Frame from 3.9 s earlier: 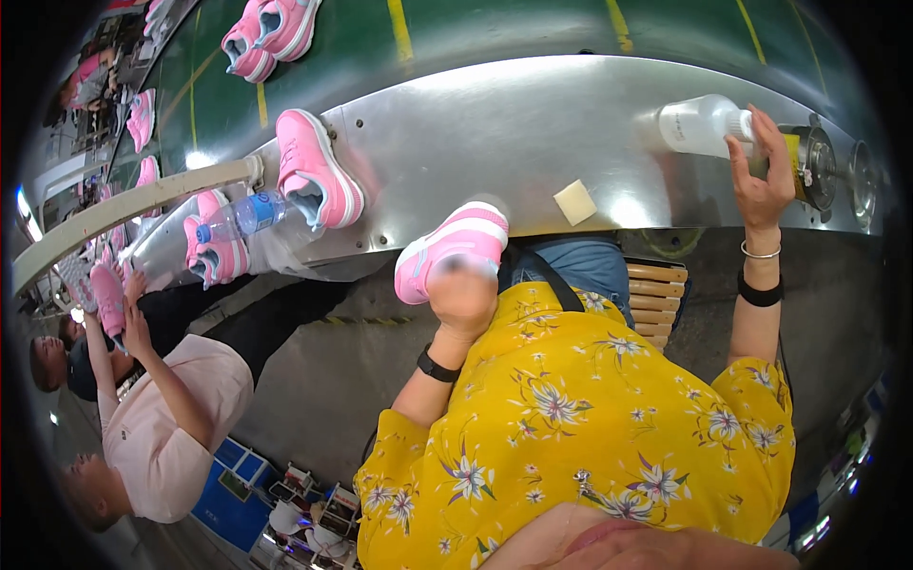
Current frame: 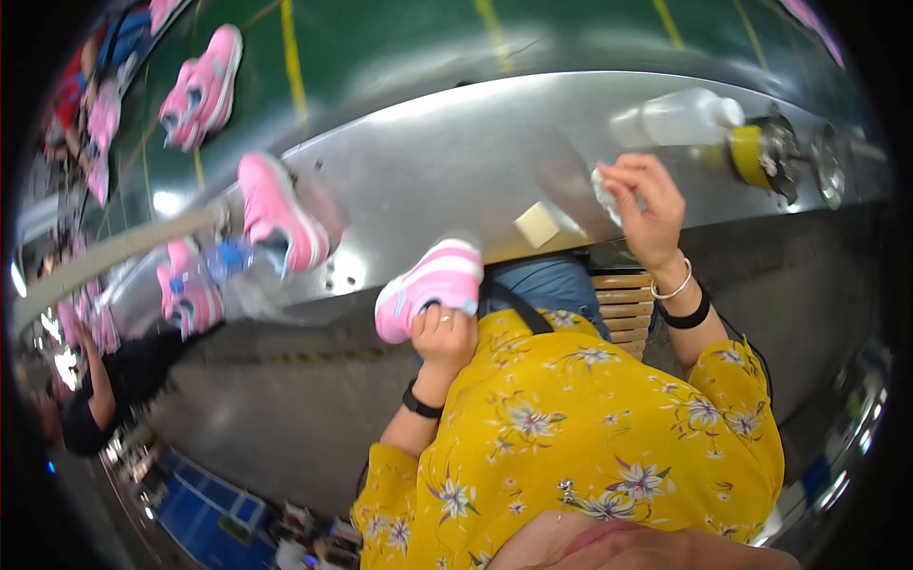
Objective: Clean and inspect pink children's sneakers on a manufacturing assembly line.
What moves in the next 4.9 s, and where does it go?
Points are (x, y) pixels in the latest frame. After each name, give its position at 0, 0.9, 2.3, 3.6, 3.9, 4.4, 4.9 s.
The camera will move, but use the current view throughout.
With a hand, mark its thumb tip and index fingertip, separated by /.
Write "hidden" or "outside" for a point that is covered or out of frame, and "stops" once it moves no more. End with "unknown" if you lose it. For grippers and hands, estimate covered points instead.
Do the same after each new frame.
pink children's sneaker: (428, 288) (426, 305) (432, 300) (429, 291) (425, 263) (422, 251) (416, 245)
small white cloth: (606, 192) hidden hidden hidden (468, 283) (456, 216) (439, 225)
left hand: (468, 308)/(457, 319) (478, 315)/(477, 308) (476, 312)/(474, 301) (470, 305)/(459, 307) (448, 285)/(426, 294) (439, 245)/(423, 270) (434, 244)/(428, 273)
right hand: (609, 180)/(606, 166) (443, 275)/(437, 268) (475, 278)/(471, 271) (493, 293)/(489, 289) (482, 284)/(477, 279) (437, 218)/(432, 210) (424, 225)/(417, 217)

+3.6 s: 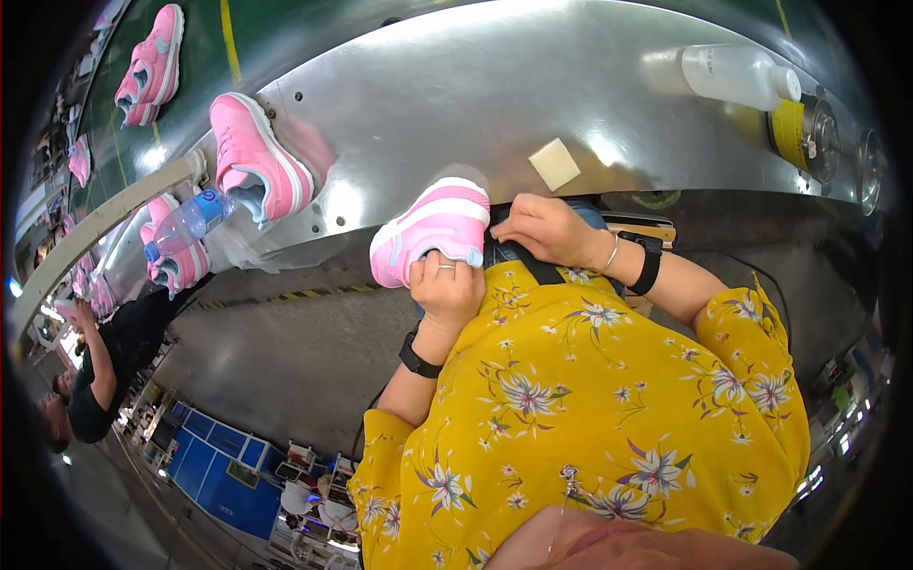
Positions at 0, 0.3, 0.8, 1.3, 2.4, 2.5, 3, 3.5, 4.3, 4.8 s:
pink children's sneaker: (431, 231) (426, 200) (423, 187) (416, 181) (421, 180) (420, 183) (432, 179) (444, 228) (435, 248) (431, 245)
small white cloth: hidden (475, 224) (464, 147) (443, 157) (473, 170) (447, 154) (493, 193) hidden hidden hidden
left hand: (477, 247)/(464, 249) (453, 226)/(427, 236) (443, 181)/(424, 208) (437, 179)/(430, 212) (425, 172)/(425, 205) (424, 169)/(423, 202) (463, 195)/(435, 218) (500, 241)/(481, 252) (507, 248)/(488, 266) (507, 250)/(491, 256)
right hand: (504, 236)/(500, 231) (491, 225)/(487, 220) (441, 149)/(435, 139) (426, 157)/(418, 148) (447, 165)/(444, 160) (434, 153)/(430, 147) (478, 191)/(474, 183) (498, 198)/(488, 184) (436, 215)/(437, 211) (449, 207)/(454, 201)

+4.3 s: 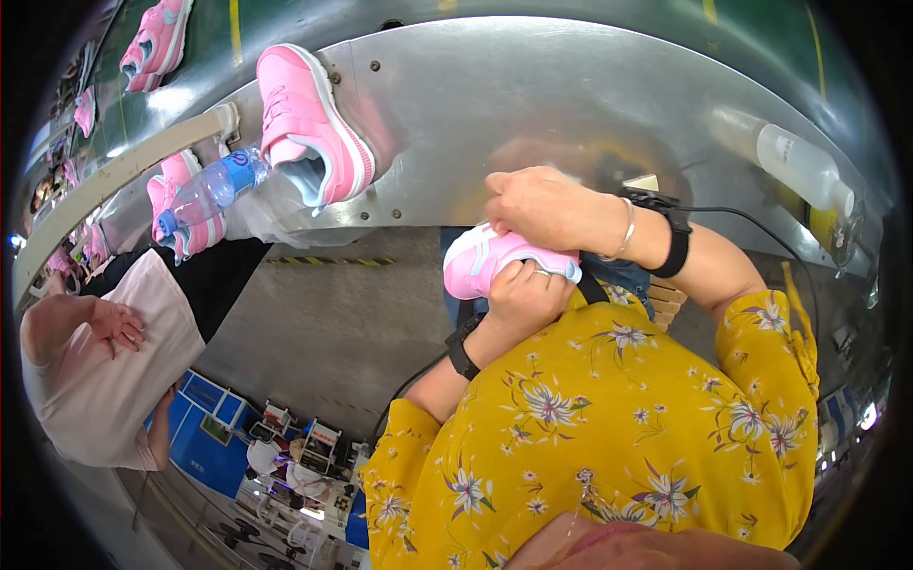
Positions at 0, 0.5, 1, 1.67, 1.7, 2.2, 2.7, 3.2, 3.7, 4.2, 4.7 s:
pink children's sneaker: (496, 258) (493, 256) (510, 240) (500, 221) (501, 218) (507, 216) (513, 221) (513, 223) (508, 215) (511, 211) (529, 215)
small white cloth: hidden hidden hidden (575, 155) (567, 144) hidden hidden hidden hidden (592, 224) (689, 179)
left hand: (568, 270)/(549, 286) (567, 272)/(553, 276) (564, 260)/(549, 266) (468, 143)/(458, 184) (469, 143)/(464, 179) (477, 147)/(490, 164) (483, 146)/(497, 158) (481, 146)/(494, 153) (482, 145)/(493, 157) (485, 142)/(491, 156) (526, 179)/(520, 173)
right hand: (507, 227)/(509, 222) (524, 222)/(528, 216) (577, 231)/(573, 221) (549, 146)/(545, 119) (541, 139)/(536, 112) (529, 188)/(527, 180) (527, 158)/(525, 151) (523, 150)/(519, 142) (545, 214)/(540, 203) (597, 182)/(570, 180) (691, 151)/(687, 140)

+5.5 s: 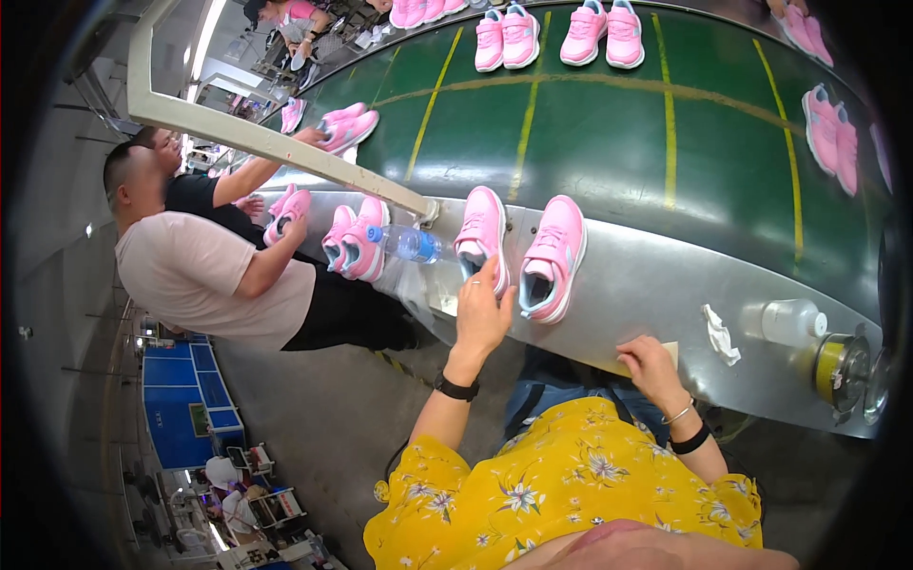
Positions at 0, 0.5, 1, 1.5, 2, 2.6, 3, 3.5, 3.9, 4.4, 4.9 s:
pink children's sneaker: (552, 256) (537, 255) (492, 135) (456, 141) stops
pink children's sneaker: (481, 235) (482, 225) (451, 110) (428, 132) stops
pink children's sneaker: (367, 239) (367, 239) (367, 239) (367, 239) (367, 239) (371, 237) (308, 283) (586, 264) (625, 283) (628, 288) (653, 285)
pink children's sneaker: (341, 237) (341, 237) (341, 237) (341, 237) (341, 237) (340, 228) (257, 288) (523, 228) (567, 266) (572, 282) (582, 287)
left hand: (516, 295)/(509, 262) (508, 274)/(499, 239) (461, 152)/(459, 130) (484, 171)/(478, 150) (343, 271)/(332, 263) (348, 254)/(344, 246) (311, 321)/(291, 318) (541, 295)/(534, 279) (592, 320)/(584, 297) (564, 321)/(548, 281) (562, 319)/(571, 297)
right hand: (627, 358)/(625, 350) (616, 361)/(616, 360) (618, 359)/(616, 357) (621, 359)/(619, 358) (631, 355)/(628, 354) (641, 346)/(644, 348) (625, 352)/(626, 350) (606, 320)/(611, 284) (631, 323)/(650, 279) (643, 316)/(653, 276) (670, 301)/(648, 291)

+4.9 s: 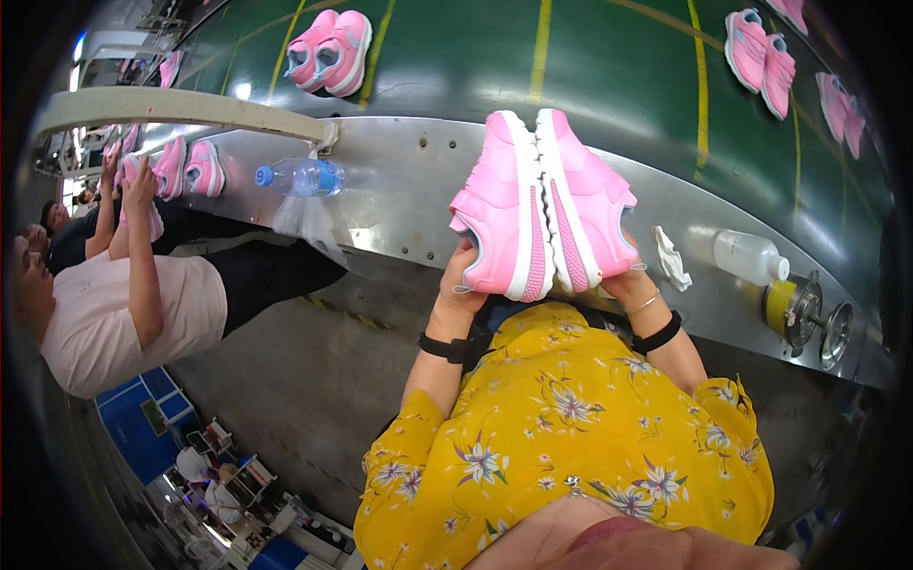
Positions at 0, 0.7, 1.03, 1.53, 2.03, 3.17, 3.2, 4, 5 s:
pink children's sneaker: (585, 199) (573, 195) (578, 223) (576, 238) (559, 256) (561, 257) (562, 258) (554, 260) (551, 238)
pink children's sneaker: (504, 207) (449, 186) (461, 181) stops
left hand: (482, 244)/(490, 217) (426, 218)/(415, 179) (537, 230)/(574, 211) (572, 248)/(552, 241) (556, 239)/(539, 242) (558, 249)/(542, 253) (559, 249)/(543, 253) (563, 257)/(544, 259) (546, 186)/(530, 203)
right hand: (607, 219)/(580, 207) (610, 191)/(593, 170) (609, 188)/(575, 174) (637, 202)/(611, 176) (605, 216)/(588, 192) (604, 222)/(601, 201) (604, 223)/(602, 203) (582, 221)/(584, 211) (782, 327)/(788, 327)

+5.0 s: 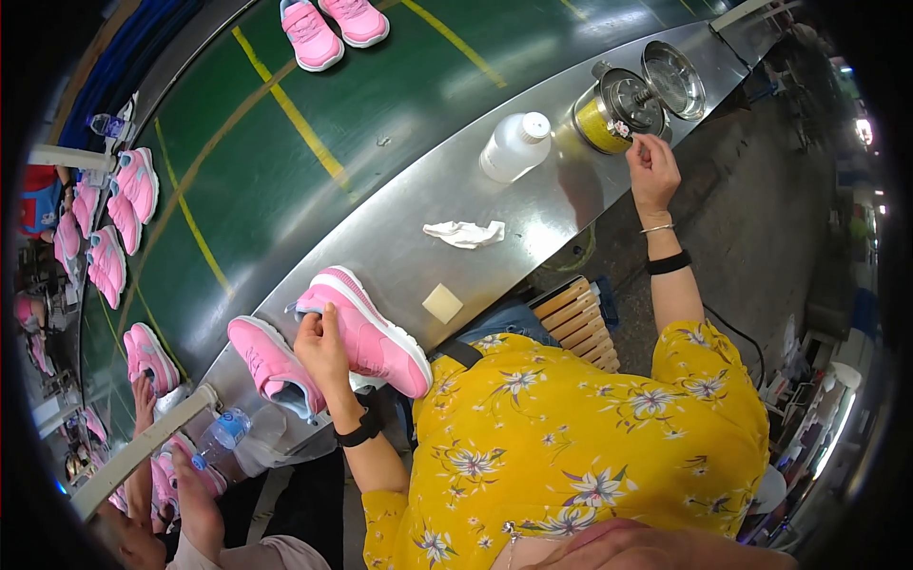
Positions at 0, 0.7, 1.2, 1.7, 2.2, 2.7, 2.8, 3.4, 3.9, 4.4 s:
pink children's sneaker: (367, 331) (366, 331) (365, 333) (364, 333) (363, 334) (362, 335) (362, 335) (362, 335) (335, 323) (335, 323)
small white cloth: (465, 232) (465, 232) (480, 234) (484, 227) (474, 235) (453, 227) (453, 236) (454, 241) (418, 292) (403, 289)
left hand: (326, 303)/(333, 323) (326, 305)/(331, 314) (328, 303)/(333, 315) (329, 302)/(333, 316) (328, 302)/(333, 317) (328, 303)/(334, 321) (328, 302)/(333, 320) (330, 304)/(316, 312) (409, 286)/(420, 275) (392, 288)/(394, 267)
right hand: (633, 142)/(636, 135) (561, 190)/(560, 184) (488, 237)/(485, 229) (504, 213)/(507, 212) (484, 223)/(481, 213) (483, 227)/(481, 224) (484, 228)/(482, 225) (484, 229)/(476, 227) (453, 309)/(449, 293) (427, 282)/(410, 276)

